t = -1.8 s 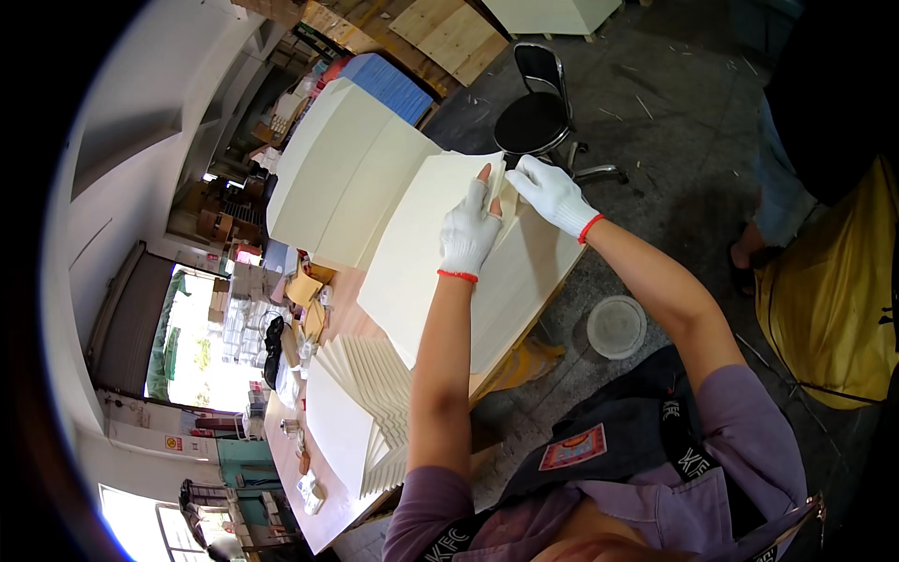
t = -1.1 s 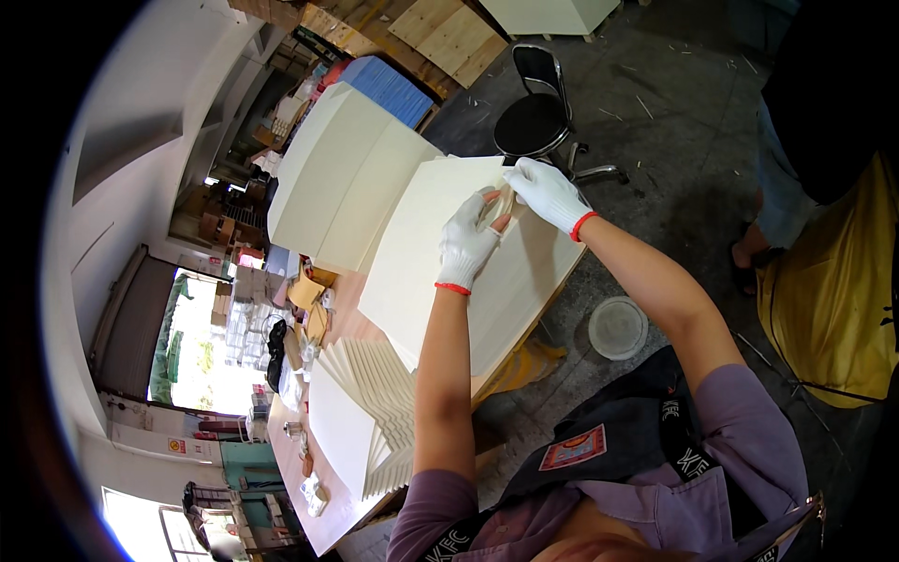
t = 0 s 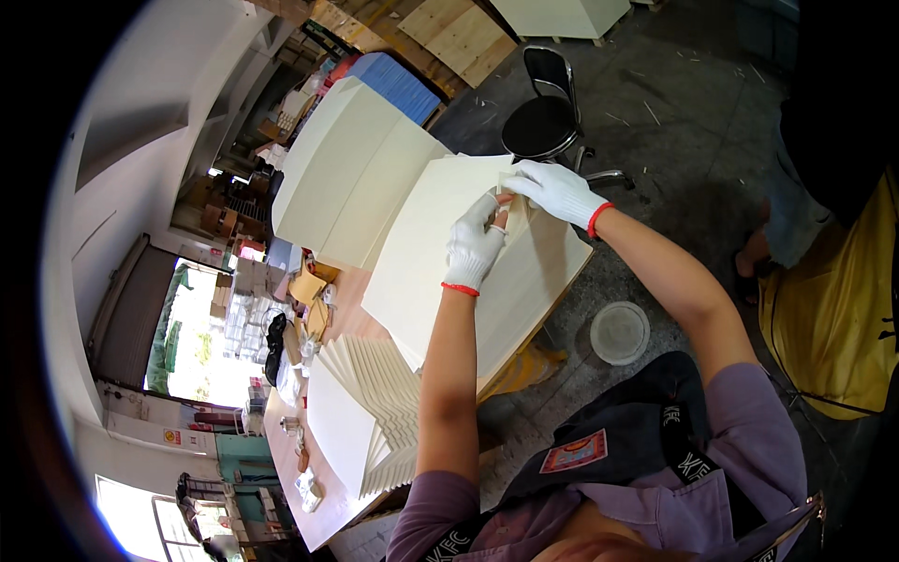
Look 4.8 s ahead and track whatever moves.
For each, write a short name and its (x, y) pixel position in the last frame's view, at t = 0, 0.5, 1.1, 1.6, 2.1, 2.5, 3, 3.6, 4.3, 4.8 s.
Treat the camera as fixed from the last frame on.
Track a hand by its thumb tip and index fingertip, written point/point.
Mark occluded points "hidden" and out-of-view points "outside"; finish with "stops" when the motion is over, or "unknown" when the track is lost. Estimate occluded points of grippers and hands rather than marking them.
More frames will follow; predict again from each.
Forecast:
right hand: (512, 180)/(521, 183) (518, 174)/(529, 187) (519, 175)/(531, 185) (515, 175)/(529, 187) (523, 170)/(537, 183) (532, 200)/(547, 192) (518, 175)/(526, 188) stops

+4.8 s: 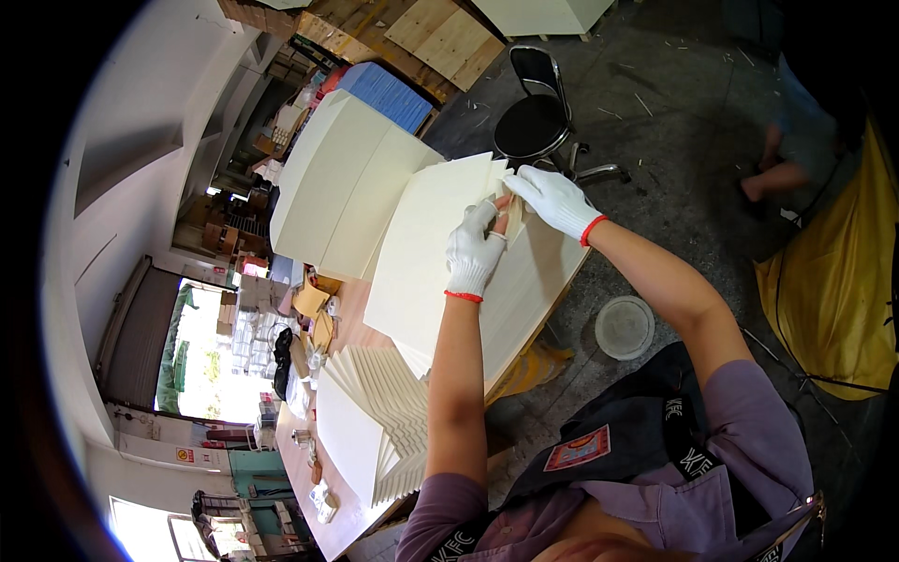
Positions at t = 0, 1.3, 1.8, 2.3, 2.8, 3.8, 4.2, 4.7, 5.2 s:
fanned bunch of cream paper sheets: (430, 256) (436, 263) (466, 336) (294, 437) (341, 437) stops
left hand: (502, 219)/(501, 197) (487, 350)/(494, 332) (476, 404)/(471, 386) (347, 476)/(340, 471) (374, 464)/(374, 456) (486, 262)/(481, 242) (499, 220)/(498, 210) (509, 226)/(504, 206) (501, 221)/(497, 196)
right hand: (511, 179)/(522, 191) (506, 223)/(504, 219) (565, 233)/(555, 224) (362, 437)/(369, 427) (379, 424)/(395, 423) (550, 177)/(564, 182) (512, 202)/(532, 183) (510, 174)/(527, 190) (510, 179)/(525, 188)

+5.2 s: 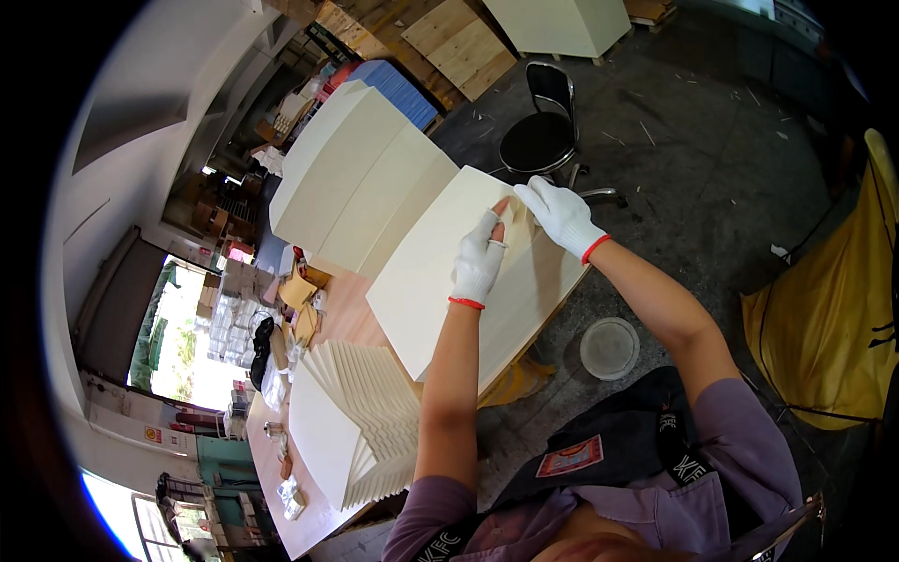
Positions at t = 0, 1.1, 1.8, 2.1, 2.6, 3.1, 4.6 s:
right hand: (522, 189)/(534, 200) (523, 188)/(535, 198) (524, 189)/(536, 199) (541, 187)/(558, 193) (530, 213)/(543, 202) (527, 189)/(530, 200) (526, 191)/(536, 200)

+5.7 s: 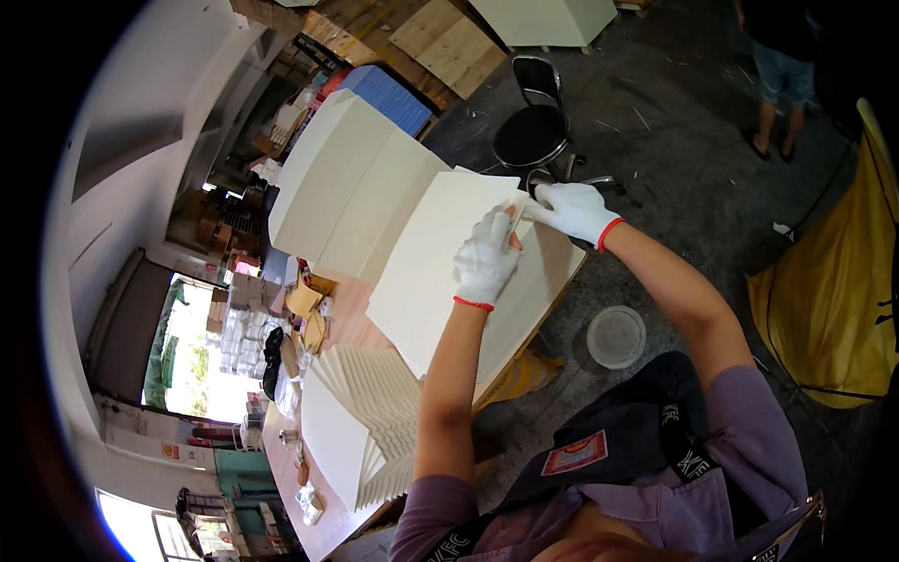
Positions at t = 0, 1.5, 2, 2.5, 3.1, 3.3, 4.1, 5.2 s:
right hand: (529, 206)/(551, 205) (518, 191)/(522, 195) stops

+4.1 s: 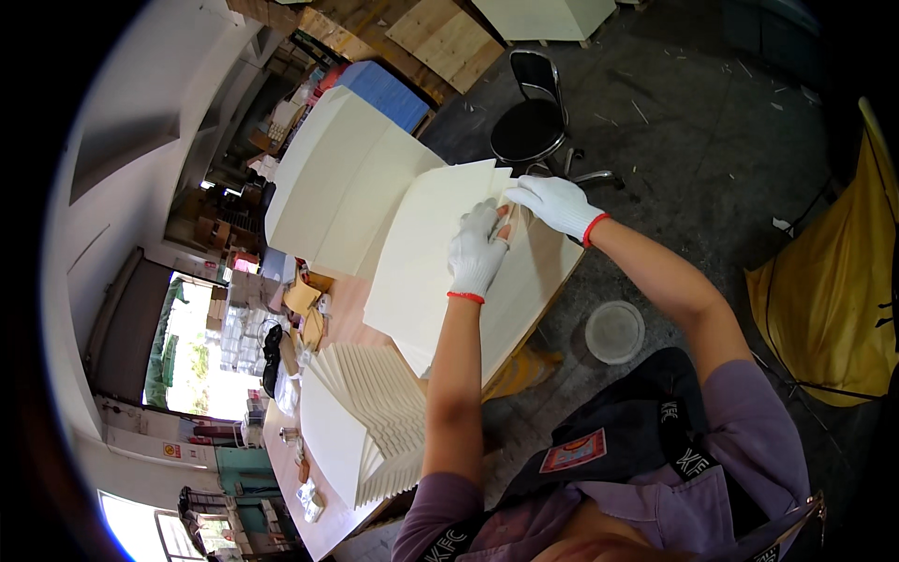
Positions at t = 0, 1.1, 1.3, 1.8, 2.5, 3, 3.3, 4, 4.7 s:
fanned bunch of cream paper sheets: (430, 259) (429, 260) (429, 260) (430, 259) (431, 258) (427, 258) (434, 260) (484, 291) (277, 425)
left hand: (505, 228)/(498, 209) (509, 232)/(505, 209) (502, 226)/(502, 208) (507, 231)/(505, 209) (510, 232)/(509, 209) (494, 235)/(487, 212) (486, 323)/(488, 313) (445, 394)/(457, 370) (346, 489)/(334, 475)
right hand: (510, 194)/(520, 197) (515, 191)/(521, 194) (516, 191)/(522, 197) (516, 191)/(523, 196) (518, 191)/(526, 196) (485, 206)/(480, 214) (467, 237)/(462, 240) (567, 268)/(554, 264) (369, 418)/(359, 393)

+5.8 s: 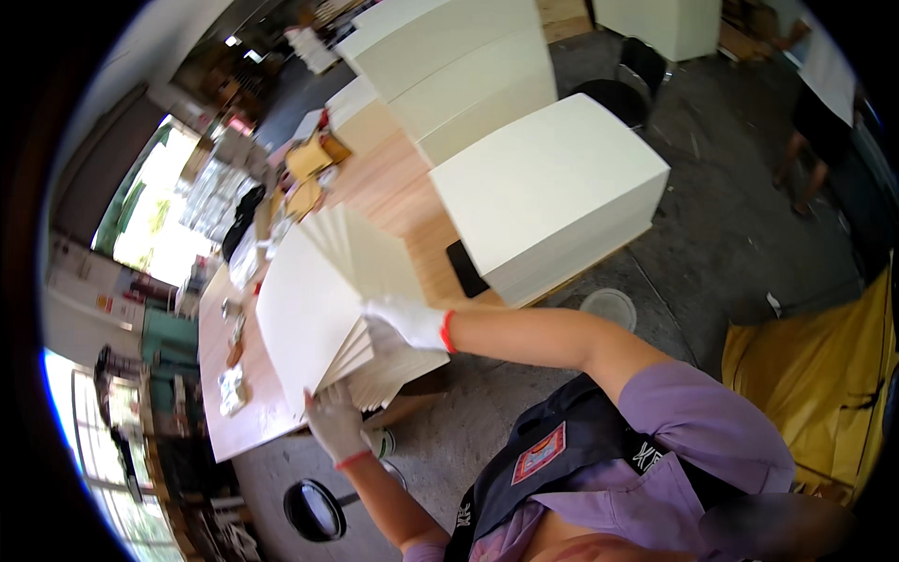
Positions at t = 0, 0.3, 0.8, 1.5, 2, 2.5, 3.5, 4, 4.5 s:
red and black swivel stool: (743, 464) (743, 464) (683, 477) (682, 487) (659, 453) (681, 394) hidden hidden hidden
left hand: (315, 393)/(316, 374) (434, 391)/(444, 392) (553, 341)/(556, 338) (472, 407)/(476, 404) (482, 425)/(490, 420) (532, 388)/(534, 380) (467, 277)/(474, 269) (563, 220)/(556, 193) (609, 152)/(605, 143)
right hand: (362, 304)/(357, 312) (567, 350)/(564, 362) (673, 455)/(677, 451) (618, 459)/(621, 457) (608, 417)/(617, 418) (641, 386)/(646, 387) (658, 173)/(635, 172) (677, 140)/(656, 143) (644, 142)/(659, 139)

